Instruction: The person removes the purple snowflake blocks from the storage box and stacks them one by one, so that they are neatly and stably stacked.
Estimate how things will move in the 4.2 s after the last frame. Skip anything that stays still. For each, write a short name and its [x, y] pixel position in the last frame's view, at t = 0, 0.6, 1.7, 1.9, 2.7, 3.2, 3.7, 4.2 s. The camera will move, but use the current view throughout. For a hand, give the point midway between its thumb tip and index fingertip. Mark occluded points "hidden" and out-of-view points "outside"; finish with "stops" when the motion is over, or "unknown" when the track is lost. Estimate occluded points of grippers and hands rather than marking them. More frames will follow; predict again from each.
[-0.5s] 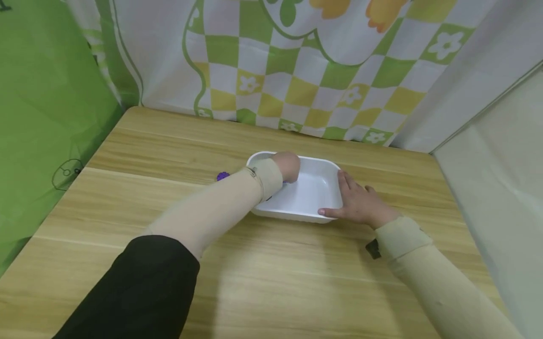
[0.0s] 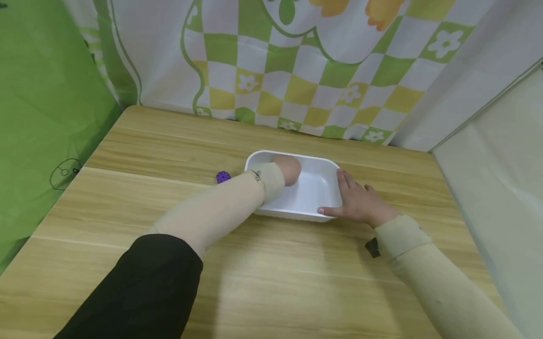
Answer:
purple snowflake block: hidden [300, 176] [239, 150] [225, 155] [222, 176] [223, 177] hidden hidden
left hand: [293, 176] [301, 176] [240, 148] [226, 153] [221, 173] [222, 172] [242, 176] unknown

